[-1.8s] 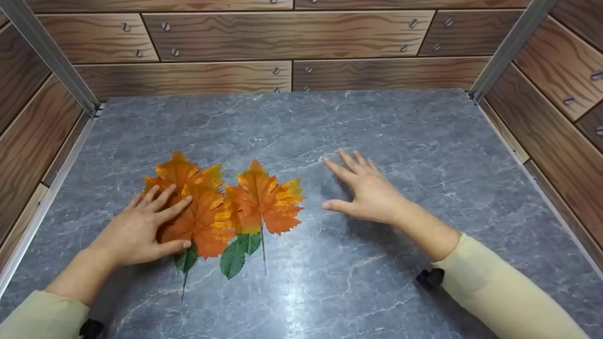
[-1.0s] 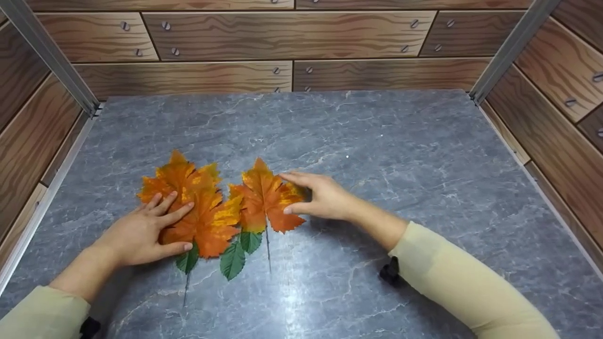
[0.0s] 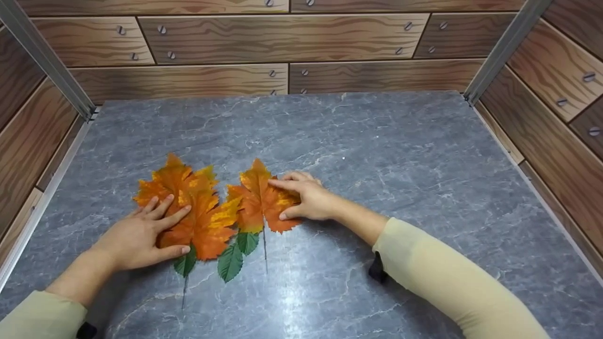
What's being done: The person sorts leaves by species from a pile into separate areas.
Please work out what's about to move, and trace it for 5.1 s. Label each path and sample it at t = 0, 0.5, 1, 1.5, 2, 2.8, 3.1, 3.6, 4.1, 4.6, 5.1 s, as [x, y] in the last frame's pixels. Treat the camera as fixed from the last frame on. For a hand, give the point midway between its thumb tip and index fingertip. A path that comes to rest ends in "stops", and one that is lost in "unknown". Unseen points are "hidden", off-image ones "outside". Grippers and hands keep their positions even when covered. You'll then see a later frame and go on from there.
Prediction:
orange maple leaf: [261, 199] [268, 186] [333, 146] [365, 116] [380, 110] [379, 117] stops
right hand: [284, 203] [294, 188] [344, 147] [384, 115] [407, 105] [407, 117] [408, 122] [408, 123] [408, 124] [379, 144] [376, 151]

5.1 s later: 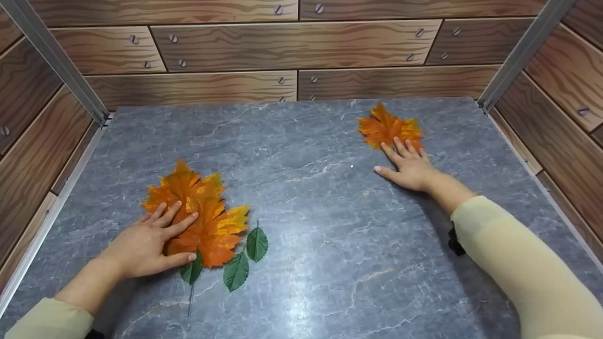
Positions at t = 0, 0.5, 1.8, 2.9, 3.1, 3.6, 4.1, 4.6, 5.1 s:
orange maple leaf: [208, 230] [208, 230] [208, 230] [208, 226] [209, 225] [210, 217] [211, 205] [216, 188] [228, 157]
left hand: [210, 236] [210, 234] [203, 219] [208, 226] [209, 224] [210, 216] [212, 212] [217, 191] [229, 161]

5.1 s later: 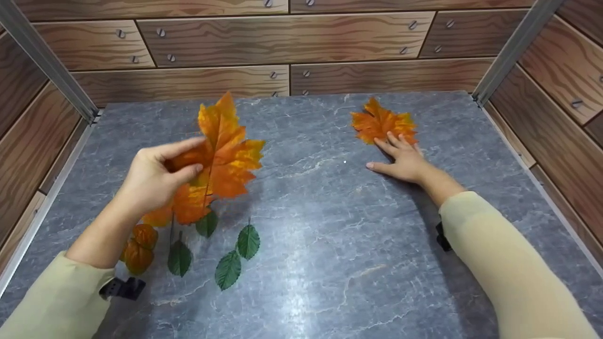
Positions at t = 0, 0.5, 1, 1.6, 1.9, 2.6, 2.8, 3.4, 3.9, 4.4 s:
orange maple leaf: [217, 153] [267, 124] [315, 108] [318, 126] stops
left hand: [218, 158] [257, 119] [311, 119] [319, 132] [318, 137] [320, 139] [320, 137] [306, 134] [272, 123] [220, 142]

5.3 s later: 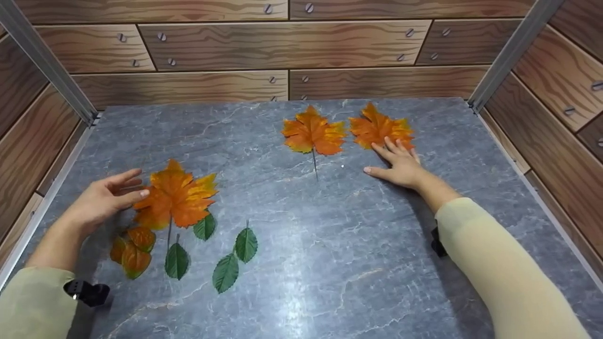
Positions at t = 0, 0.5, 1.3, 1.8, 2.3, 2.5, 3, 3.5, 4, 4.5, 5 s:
orange maple leaf: [173, 198] [173, 198] [176, 195] [177, 195] [177, 195] [177, 194] [172, 190] [175, 182] [182, 165] [199, 132] [221, 116]
left hand: [160, 184] [167, 191] [172, 199] [175, 203] [175, 202] [175, 203] [172, 199] [174, 188] [177, 161] [197, 138] [225, 122]

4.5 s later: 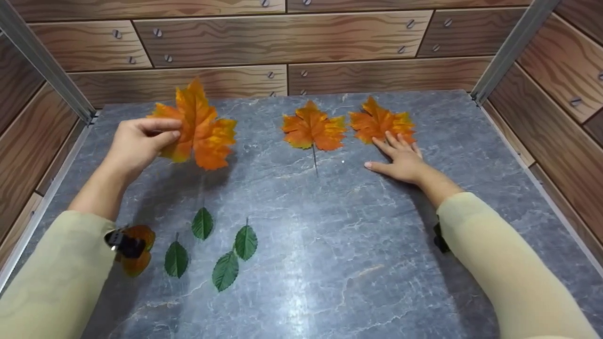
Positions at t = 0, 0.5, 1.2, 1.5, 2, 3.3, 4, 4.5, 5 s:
orange maple leaf: [194, 128] [217, 112] [242, 117] [246, 118] [244, 127] [243, 134] stops
left hand: [195, 135] [222, 118] [243, 122] [247, 123] [244, 133] [235, 139] [226, 133] [236, 163] [248, 210]

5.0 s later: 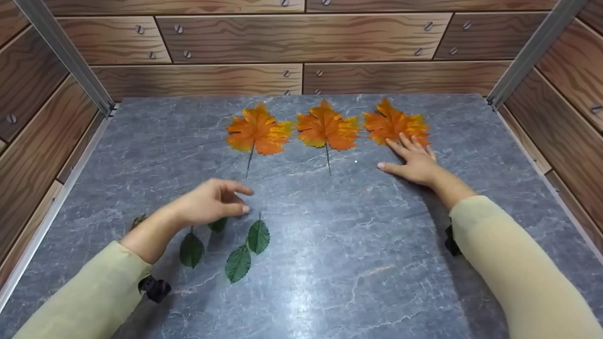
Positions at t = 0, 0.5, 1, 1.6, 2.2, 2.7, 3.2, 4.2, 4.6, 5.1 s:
small green leaf: [258, 237] [258, 237] [259, 236] [258, 236] [266, 230] [284, 214] [307, 204] [338, 193] stops
left hand: [262, 205] [271, 225] [276, 227] [278, 231] [285, 222] [304, 208] [323, 198] [351, 187] [352, 188] [342, 177]

